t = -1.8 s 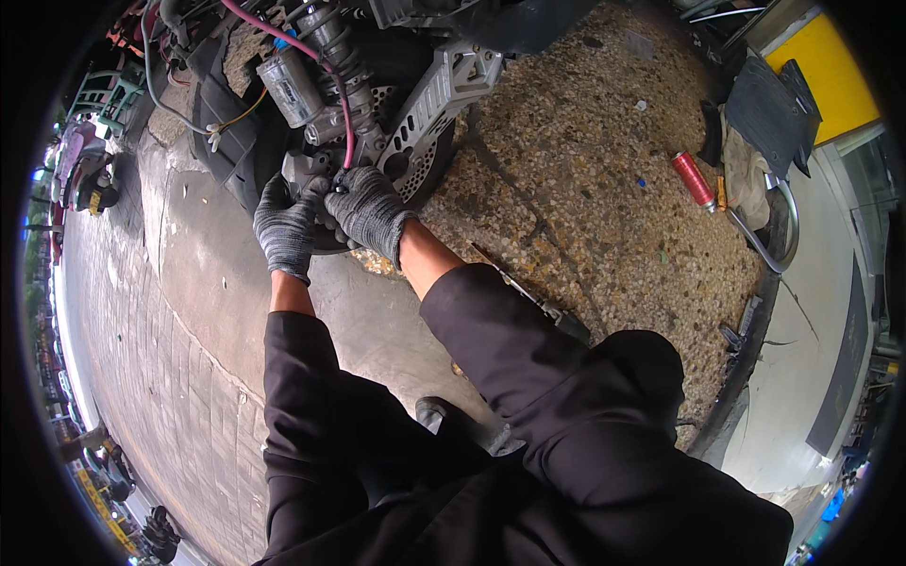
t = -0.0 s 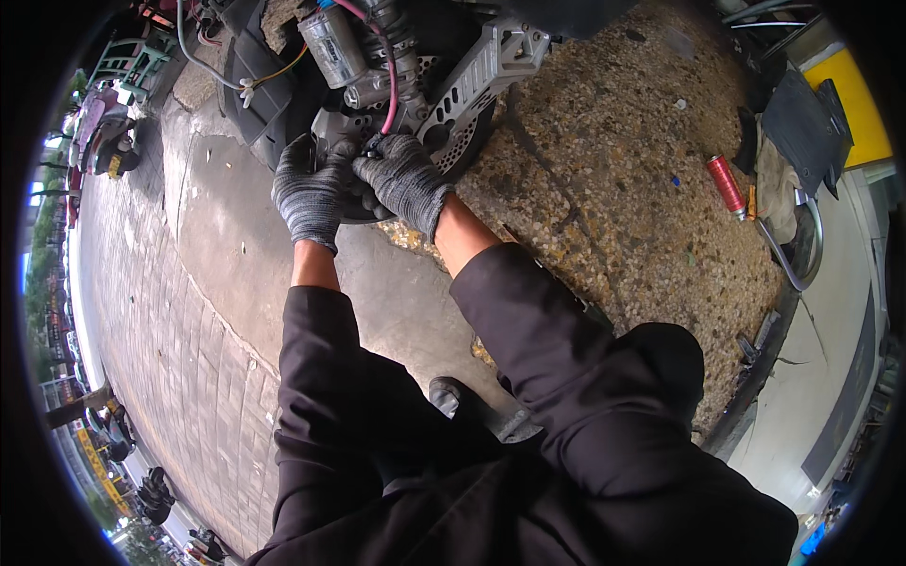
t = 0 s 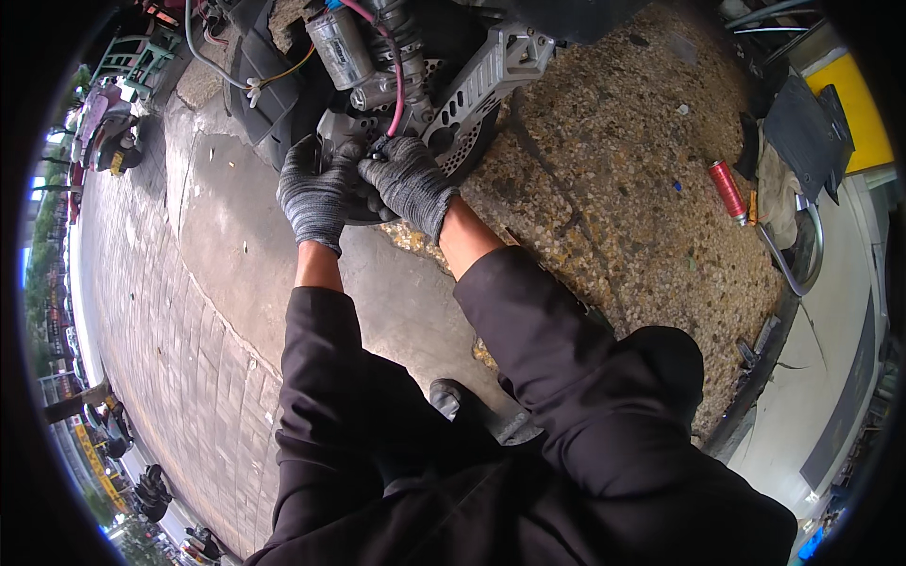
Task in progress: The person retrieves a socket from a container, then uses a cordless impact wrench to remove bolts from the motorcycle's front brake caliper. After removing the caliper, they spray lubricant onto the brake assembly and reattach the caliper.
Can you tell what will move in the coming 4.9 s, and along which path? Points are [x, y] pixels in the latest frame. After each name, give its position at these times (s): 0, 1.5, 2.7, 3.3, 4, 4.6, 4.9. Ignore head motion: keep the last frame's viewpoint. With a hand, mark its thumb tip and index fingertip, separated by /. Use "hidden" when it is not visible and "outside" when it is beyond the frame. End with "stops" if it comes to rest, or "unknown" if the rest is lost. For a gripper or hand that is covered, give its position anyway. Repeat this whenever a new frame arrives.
silver brake caliper with pink hose: [345, 140] [460, 168] [537, 161] [487, 161] [485, 153] stops
red spray can with straw: [728, 191] [728, 191] [728, 191] [728, 191] [725, 191] [667, 226] [625, 255]
left hand: [352, 147]/[315, 141] [464, 171]/[455, 172] [450, 142]/[484, 132] [400, 179]/[428, 177] [477, 233]/[472, 231] [590, 270]/[575, 208] [599, 295]/[587, 233]
right hand: [362, 166]/[365, 174] [494, 171]/[490, 175] [699, 274]/[694, 272] [731, 258]/[747, 253] [727, 224]/[734, 220] [697, 255]/[685, 240] [665, 252]/[645, 219]

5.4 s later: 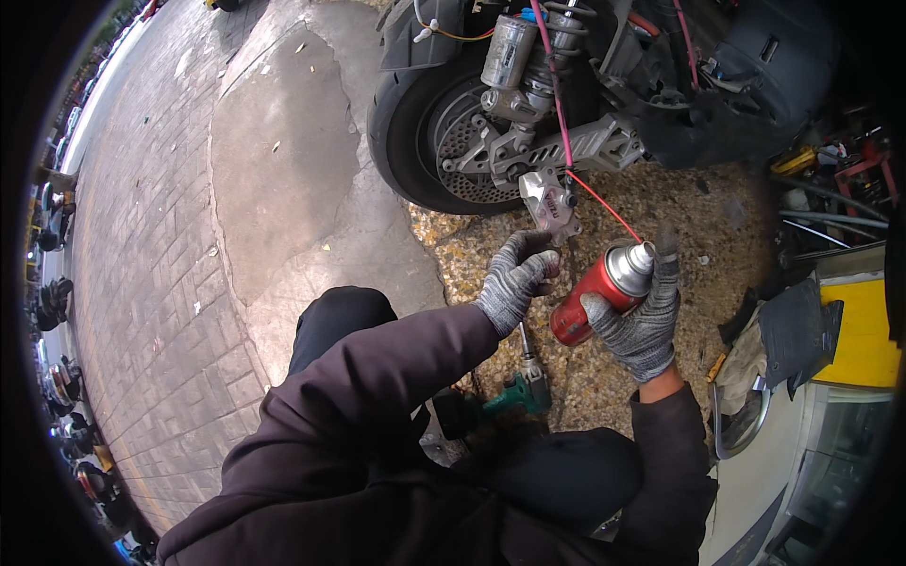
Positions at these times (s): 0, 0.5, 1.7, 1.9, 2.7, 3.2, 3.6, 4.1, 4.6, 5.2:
silver brake caliper with pink hose: [549, 204] [563, 194] [557, 191] [557, 194] [559, 195] [555, 205] [558, 202] [558, 205] [668, 195] [687, 77]
red spray can with straw: [600, 294] [546, 270] [540, 270] [540, 271] [543, 272] [633, 319] [620, 348] [633, 354] stops
left hand: [554, 257]/[551, 236] [548, 216]/[548, 207] [542, 208]/[546, 205] [542, 210]/[545, 205] [541, 208]/[544, 204] [528, 207]/[525, 204] [561, 216]/[530, 174] [541, 197]/[531, 177] [631, 196]/[632, 196] [610, 203]/[589, 174]
right hand: [588, 306]/[658, 228] [532, 275]/[557, 212] [528, 271]/[551, 213] [528, 272]/[549, 213] [528, 275]/[551, 211] [651, 300]/[660, 295] [651, 336]/[640, 331] [671, 345]/[650, 341] [650, 233]/[656, 189] [696, 101]/[687, 65]

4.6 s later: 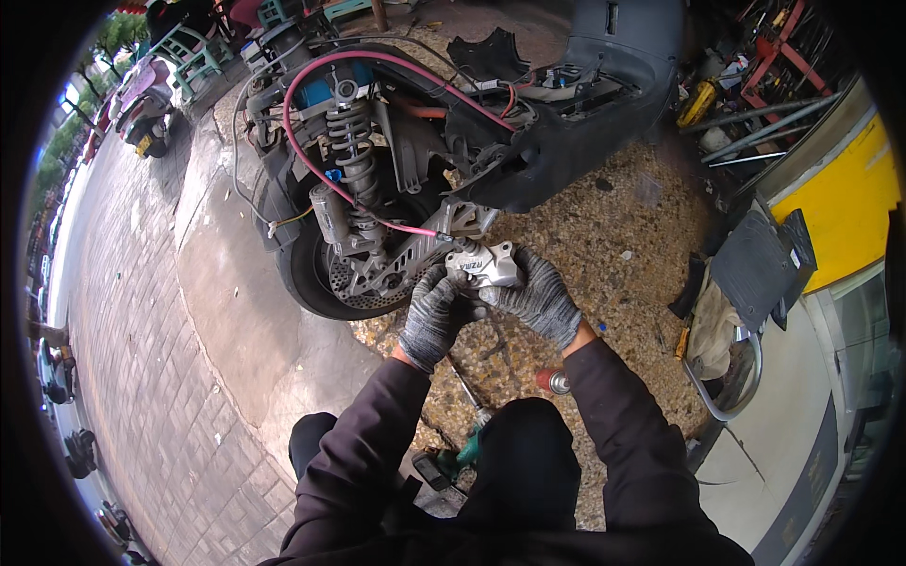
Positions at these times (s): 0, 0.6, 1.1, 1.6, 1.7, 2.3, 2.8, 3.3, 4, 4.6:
silver brake caliper with pink hose: [483, 266] [481, 140] [478, 139] [473, 137] [470, 136] [481, 154] stops
left hand: [458, 278]/[467, 272] [423, 303]/[417, 278] [348, 338]/[358, 318] unknown
right hand: [486, 299]/[491, 253] [507, 149]/[495, 114] [504, 138]/[497, 107] [498, 156]/[491, 95] [491, 153]/[486, 96] [496, 171]/[498, 111] [543, 258]/[558, 227] [619, 364]/[625, 356] [574, 409]/[577, 404] [566, 397]/[566, 400]

